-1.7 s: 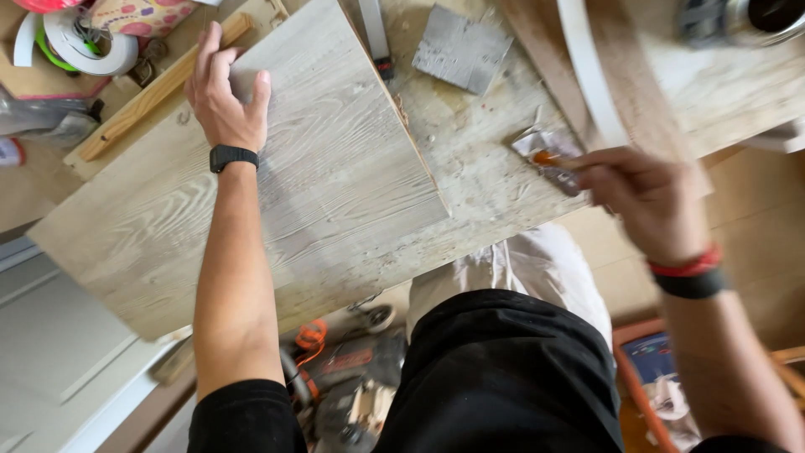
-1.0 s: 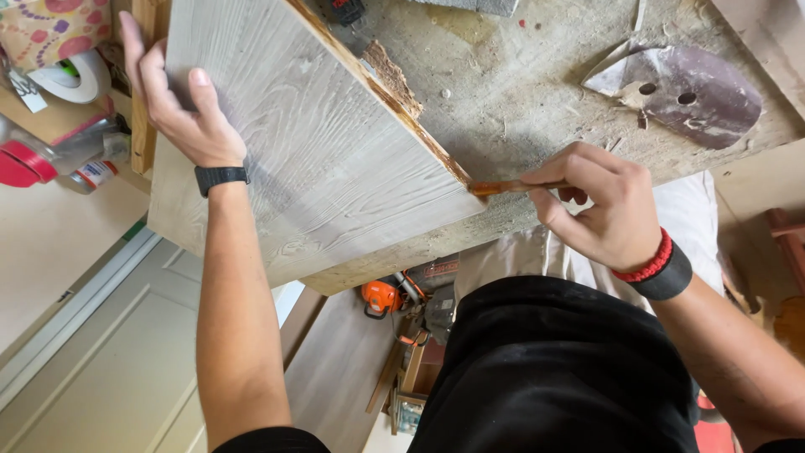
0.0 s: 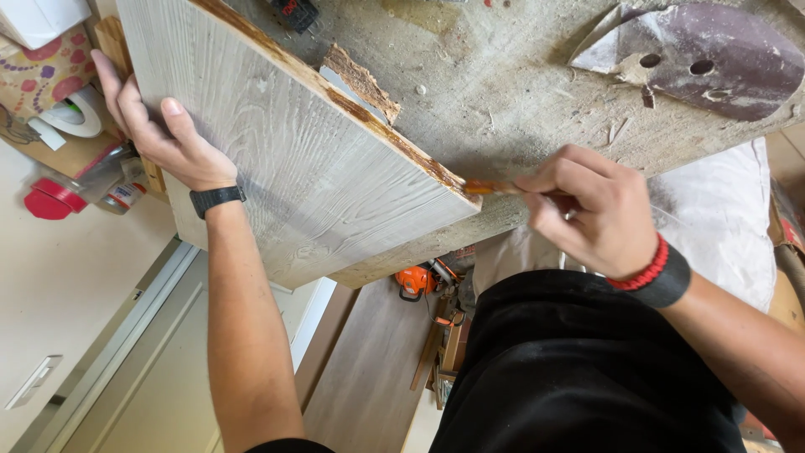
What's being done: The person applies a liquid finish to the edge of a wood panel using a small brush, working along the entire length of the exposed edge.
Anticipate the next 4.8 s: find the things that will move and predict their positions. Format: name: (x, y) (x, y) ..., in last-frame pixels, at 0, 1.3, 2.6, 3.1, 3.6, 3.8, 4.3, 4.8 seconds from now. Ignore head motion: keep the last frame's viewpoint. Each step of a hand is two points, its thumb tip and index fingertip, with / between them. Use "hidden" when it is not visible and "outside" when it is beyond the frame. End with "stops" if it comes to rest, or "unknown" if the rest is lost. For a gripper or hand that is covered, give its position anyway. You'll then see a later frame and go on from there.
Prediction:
small wooden-handled brush: (513, 187) (511, 173) (512, 193) (521, 200) (520, 191) (530, 206) (517, 206) (461, 149)
right hand: (536, 188)/(527, 190) (529, 176)/(523, 172) (551, 192)/(523, 187) (554, 192)/(526, 190) (560, 179)/(527, 184) (554, 196)/(536, 194) (552, 199)/(529, 195) (504, 144)/(475, 143)

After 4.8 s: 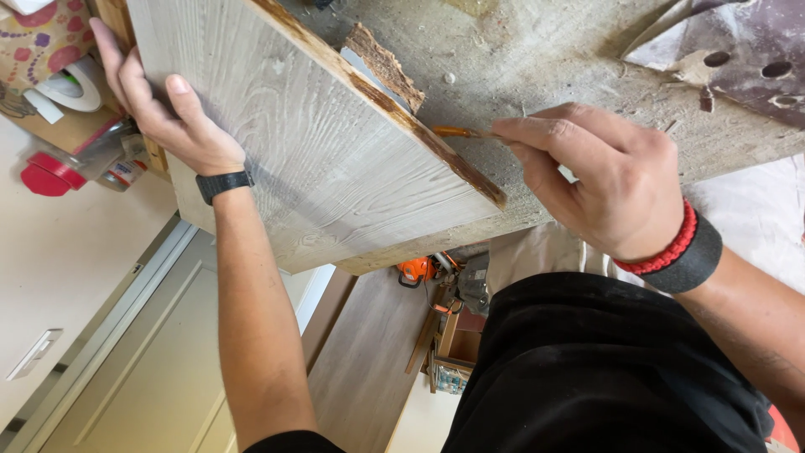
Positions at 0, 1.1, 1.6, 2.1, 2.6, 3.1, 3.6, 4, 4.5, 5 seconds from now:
small wooden-handled brush: (484, 135) (480, 183) (496, 192) (463, 177) (461, 172) (433, 173) (482, 154) (465, 162) (494, 190) (577, 202)
left hand: (168, 83)/(143, 35) (179, 85)/(165, 48) (177, 86)/(162, 45) (173, 86)/(162, 46) (180, 90)/(167, 50) (180, 89)/(165, 48) (180, 83)/(163, 44) (184, 81)/(165, 42) stops
right hand: (531, 131)/(500, 129) (489, 206)/(492, 209) (503, 208)/(507, 223) (474, 190)/(479, 208) (472, 181)/(477, 204) (461, 180)/(465, 196) (507, 171)/(510, 178) (494, 181)/(496, 206) (513, 201)/(517, 228) (592, 222)/(593, 200)

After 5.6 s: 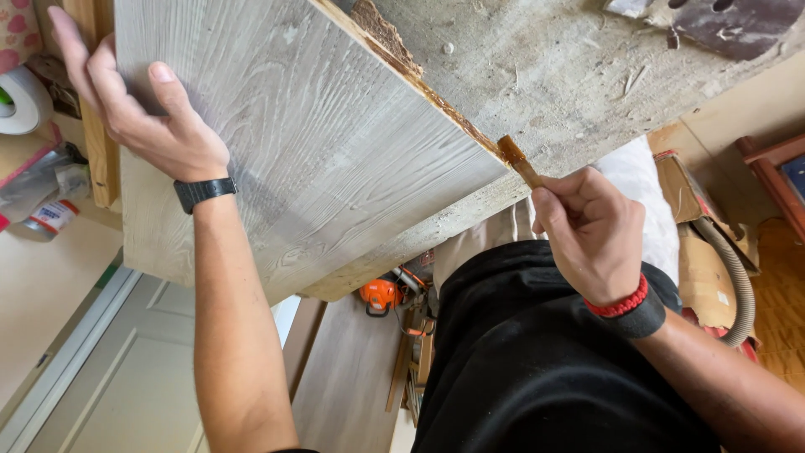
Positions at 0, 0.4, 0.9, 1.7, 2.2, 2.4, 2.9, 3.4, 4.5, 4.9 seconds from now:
small wooden-handled brush: (531, 176) (510, 164) (489, 150) (528, 168) (518, 168) (508, 162) (478, 147) (458, 136) (404, 119) (403, 58)
left hand: (148, 69)/(126, 37) (137, 70)/(118, 35) (142, 69)/(120, 37) (147, 66)/(127, 36) (155, 62)/(133, 34) (155, 64)/(133, 36) (152, 69)/(132, 40) (150, 72)/(131, 45) (151, 96)/(136, 61) (146, 97)/(131, 65)
right hand: (542, 189)/(541, 201) (525, 178)/(520, 194) (505, 163)/(501, 180) (542, 185)/(540, 197) (533, 186)/(531, 198) (525, 181)/(522, 193) (491, 165)/(496, 179) (470, 156)/(472, 168) (415, 136)/(419, 149) (427, 59)/(426, 79)

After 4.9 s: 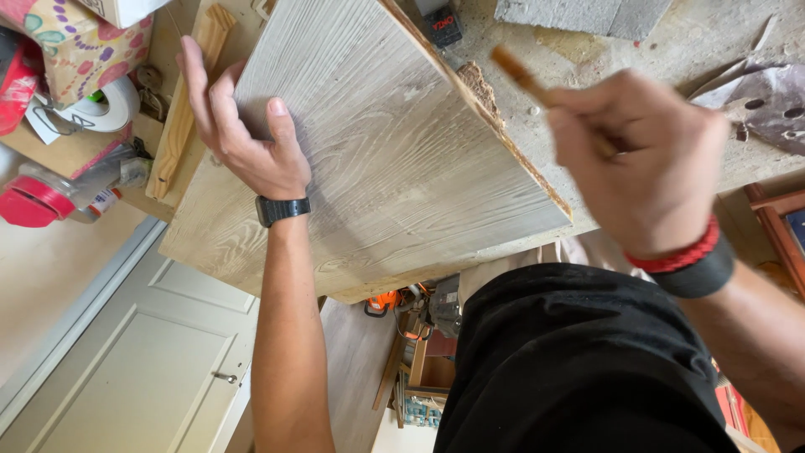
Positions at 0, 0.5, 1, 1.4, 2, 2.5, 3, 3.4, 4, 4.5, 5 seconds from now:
small wooden-handled brush: (541, 94) (546, 131) (564, 155) (604, 214) (620, 206) (618, 209) (618, 187) (515, 118) (523, 156) (516, 152) (476, 118)
right hand: (567, 99)/(562, 118) (576, 131)/(569, 131) (585, 150)/(587, 158) (634, 214)/(625, 215) (662, 201)/(637, 206) (660, 201)/(631, 210) (643, 191)/(637, 181) (546, 116)/(538, 127) (543, 159)/(550, 172) (527, 168)/(525, 178) (498, 142)/(500, 159)

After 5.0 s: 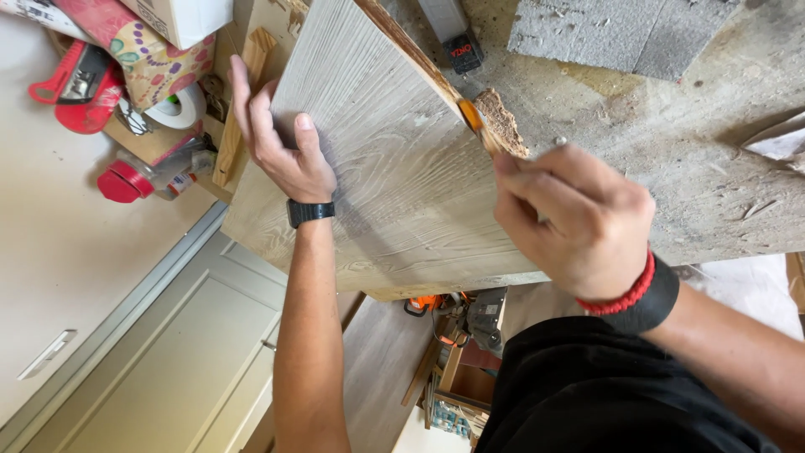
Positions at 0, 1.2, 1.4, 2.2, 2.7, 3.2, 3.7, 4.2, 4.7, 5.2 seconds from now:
small wooden-handled brush: (491, 141) (478, 129) (500, 165) (565, 128) (547, 112) (515, 113) (541, 137) (532, 112) (535, 126) (536, 141)
right hand: (511, 168)/(512, 185) (490, 156)/(503, 183) (512, 188)/(526, 213) (591, 133)/(588, 135) (579, 123)/(571, 129) (568, 124)/(549, 133) (605, 128)/(567, 143) (576, 104)/(546, 103) (579, 113)/(547, 121) (559, 147)/(552, 132)

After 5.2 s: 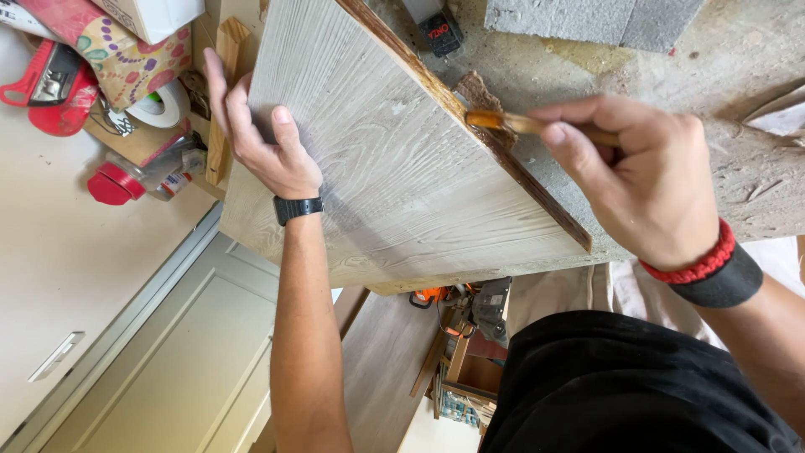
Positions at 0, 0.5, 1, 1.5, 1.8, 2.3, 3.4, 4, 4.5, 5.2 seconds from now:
small wooden-handled brush: (527, 125) (544, 152) (561, 173) (555, 168) (536, 160) (537, 154) (634, 233) (593, 202) (611, 210) (639, 222)
right hand: (551, 130)/(544, 114) (567, 163)/(559, 143) (577, 182)/(568, 160) (576, 179)/(573, 169) (560, 178)/(555, 162) (564, 169)/(554, 157) (648, 243)/(637, 218) (617, 217)/(608, 198) (635, 228)/(627, 207) (658, 241)/(646, 216)

